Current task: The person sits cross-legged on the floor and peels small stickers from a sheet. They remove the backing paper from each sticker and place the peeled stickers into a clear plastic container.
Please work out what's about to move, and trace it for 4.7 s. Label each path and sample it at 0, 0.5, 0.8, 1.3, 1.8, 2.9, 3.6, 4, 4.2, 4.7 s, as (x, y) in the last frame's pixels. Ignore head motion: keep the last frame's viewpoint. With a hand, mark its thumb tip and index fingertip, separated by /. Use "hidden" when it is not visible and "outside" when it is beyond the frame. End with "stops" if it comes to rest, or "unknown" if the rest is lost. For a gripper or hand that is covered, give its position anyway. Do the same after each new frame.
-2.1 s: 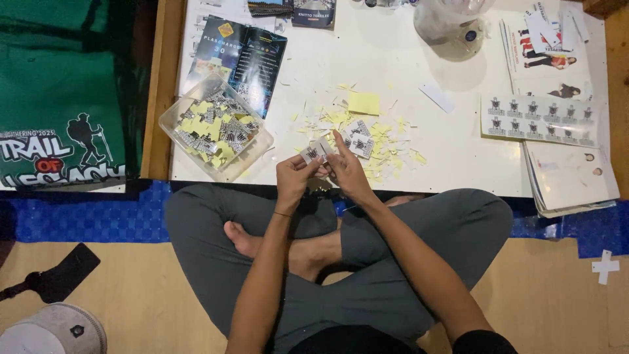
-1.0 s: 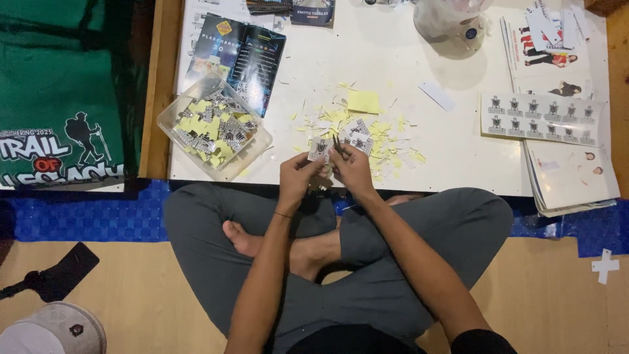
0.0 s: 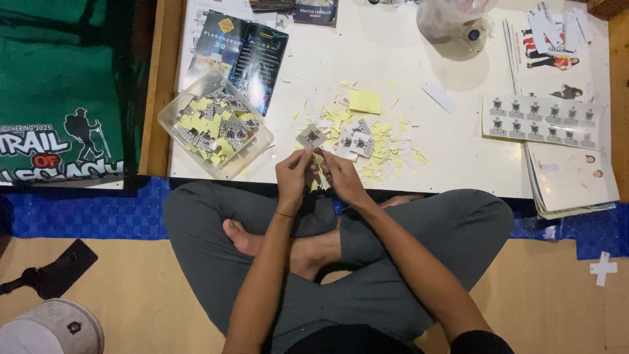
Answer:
small black-and-white printed sticker: (312, 138) (315, 138) (316, 139) (317, 139) (318, 140) (317, 141) (318, 141) (314, 140) (320, 143) (321, 153)
small dark thread snips: (318, 159) (321, 157) (321, 158) (322, 158) (323, 157) (323, 155) (324, 155) (326, 151) (340, 154) (349, 152)
left hand: (311, 150)/(314, 149) (315, 151)/(318, 152) (317, 151)/(319, 152) (317, 151)/(320, 154) (317, 151)/(319, 155) (313, 151)/(318, 160) (315, 152)/(320, 159) (312, 152)/(317, 157) (316, 155)/(319, 160) (323, 162)/(321, 157)
right hand: (328, 152)/(318, 171) (329, 152)/(321, 173) (326, 150)/(325, 176) (326, 150)/(326, 177) (327, 150)/(325, 174) (329, 151)/(325, 172) (329, 148)/(328, 174) (328, 150)/(328, 175) (325, 155)/(326, 156) (332, 151)/(333, 150)

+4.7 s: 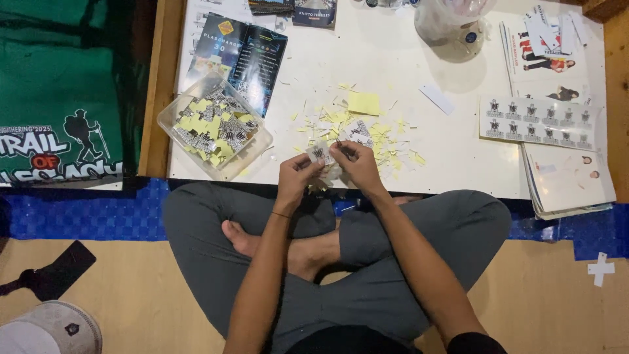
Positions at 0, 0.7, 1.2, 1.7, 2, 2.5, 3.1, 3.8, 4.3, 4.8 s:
small dark thread snips: (347, 152) (335, 164) (328, 164) (327, 164) (329, 166) (339, 158) (333, 151) (331, 153) (344, 153) (329, 163)
left hand: (321, 163)/(320, 157) (319, 161)/(317, 157) (318, 159)/(312, 152) (318, 158)/(313, 151) (315, 157)/(308, 146) (317, 165)/(318, 148) (318, 155)/(322, 154) (317, 155)/(320, 156) (313, 154)/(315, 153) (307, 154)/(308, 150)
right hand: (331, 152)/(332, 151) (334, 151)/(336, 172) (327, 152)/(331, 174) (324, 156)/(324, 175) (330, 155)/(329, 174) (319, 161)/(318, 155) (329, 154)/(323, 158) (325, 156)/(320, 160) (331, 150)/(332, 158) (334, 152)/(319, 154)

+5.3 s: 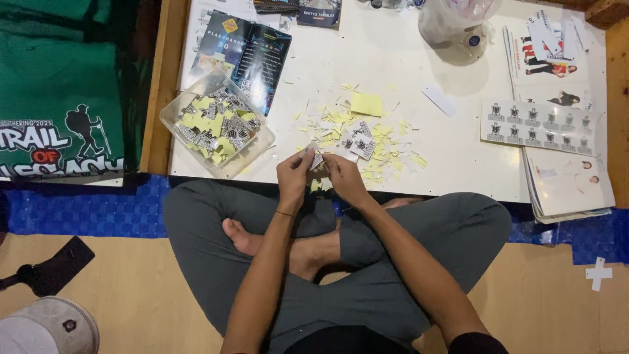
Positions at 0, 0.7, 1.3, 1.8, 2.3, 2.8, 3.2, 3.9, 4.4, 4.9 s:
small black-and-white printed sticker: (313, 156) (313, 156) (315, 155) (319, 155) (322, 157) (324, 157) (324, 158) (326, 161) (310, 155) (313, 149)
small dark thread snips: (325, 164) (326, 165) (328, 164) hidden hidden hidden hidden hidden (341, 155) (342, 153)
left hand: (312, 152)/(311, 149) (312, 151)/(311, 149) (310, 151)/(310, 150) (313, 154)/(309, 150) (317, 155)/(315, 153) (318, 156)/(318, 154) (318, 157)/(317, 154) (319, 158)/(319, 156) (318, 153)/(311, 146) (316, 152)/(318, 160)
right hand: (327, 156)/(322, 170) (327, 157)/(320, 165) (329, 156)/(322, 159) (333, 154)/(321, 162) (334, 155)/(327, 166) (335, 154)/(324, 160) (336, 155)/(325, 152) (337, 147)/(326, 153) (326, 152)/(325, 157) (328, 148)/(327, 158)

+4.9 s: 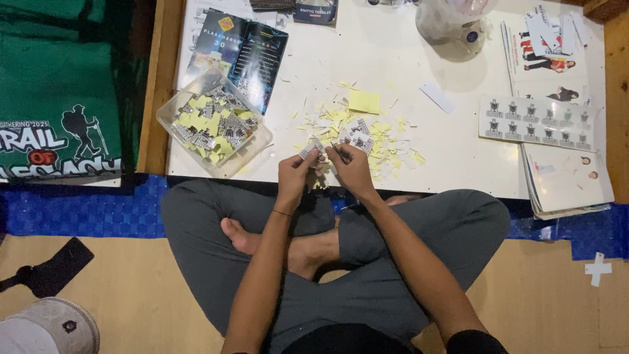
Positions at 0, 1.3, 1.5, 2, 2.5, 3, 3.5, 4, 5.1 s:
small dark thread snips: (342, 153) (321, 158) (321, 158) (320, 159) (338, 156) (324, 160) stops
right hand: (328, 148)/(327, 158) (321, 152)/(328, 177) (322, 151)/(328, 177) (324, 152)/(329, 177) (326, 154)/(326, 160) (324, 152)/(327, 174) (324, 152)/(331, 174) (325, 154)/(325, 167) (326, 152)/(329, 167)

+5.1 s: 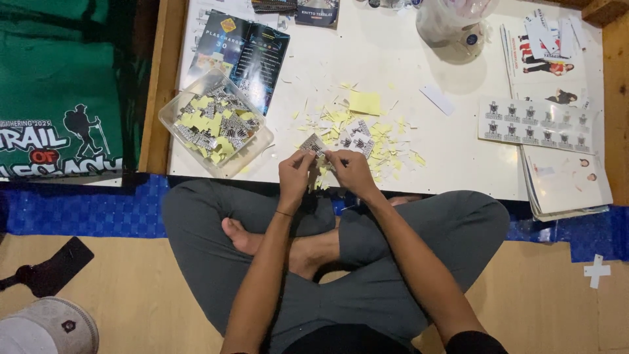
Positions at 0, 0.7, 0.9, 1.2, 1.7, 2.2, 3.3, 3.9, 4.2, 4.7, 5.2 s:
small black-and-white printed sticker: (314, 147) (324, 143) (318, 141) (320, 141) (326, 148) (327, 148) (327, 146) (313, 146) stops
small dark thread snips: (327, 160) (339, 154) (344, 156) (335, 156) (334, 161) (334, 163) (346, 152) (328, 158) stops
right hand: (326, 151)/(329, 166) (328, 154)/(326, 159) (328, 152)/(327, 153) (340, 151)/(335, 157) (334, 155)/(341, 172) (336, 159)/(332, 165) (331, 151)/(333, 156) (334, 147)/(327, 159) (326, 151)/(330, 174) stops

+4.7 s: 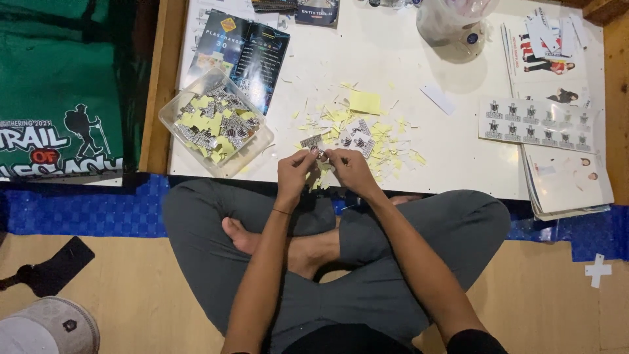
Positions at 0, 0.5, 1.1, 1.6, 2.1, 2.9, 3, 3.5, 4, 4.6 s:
small dark thread snips: (325, 157) (325, 157) (327, 159) (326, 157) (326, 160) (323, 157) (324, 157) (325, 159) (325, 160) (340, 157)
right hand: (325, 149)/(334, 173) (326, 149)/(334, 173) (327, 151)/(326, 165) (330, 148)/(334, 174) (328, 152)/(333, 174) (325, 153)/(329, 176) (326, 153)/(331, 178) (325, 152)/(329, 178) (327, 152)/(328, 176) (325, 155)/(326, 154)

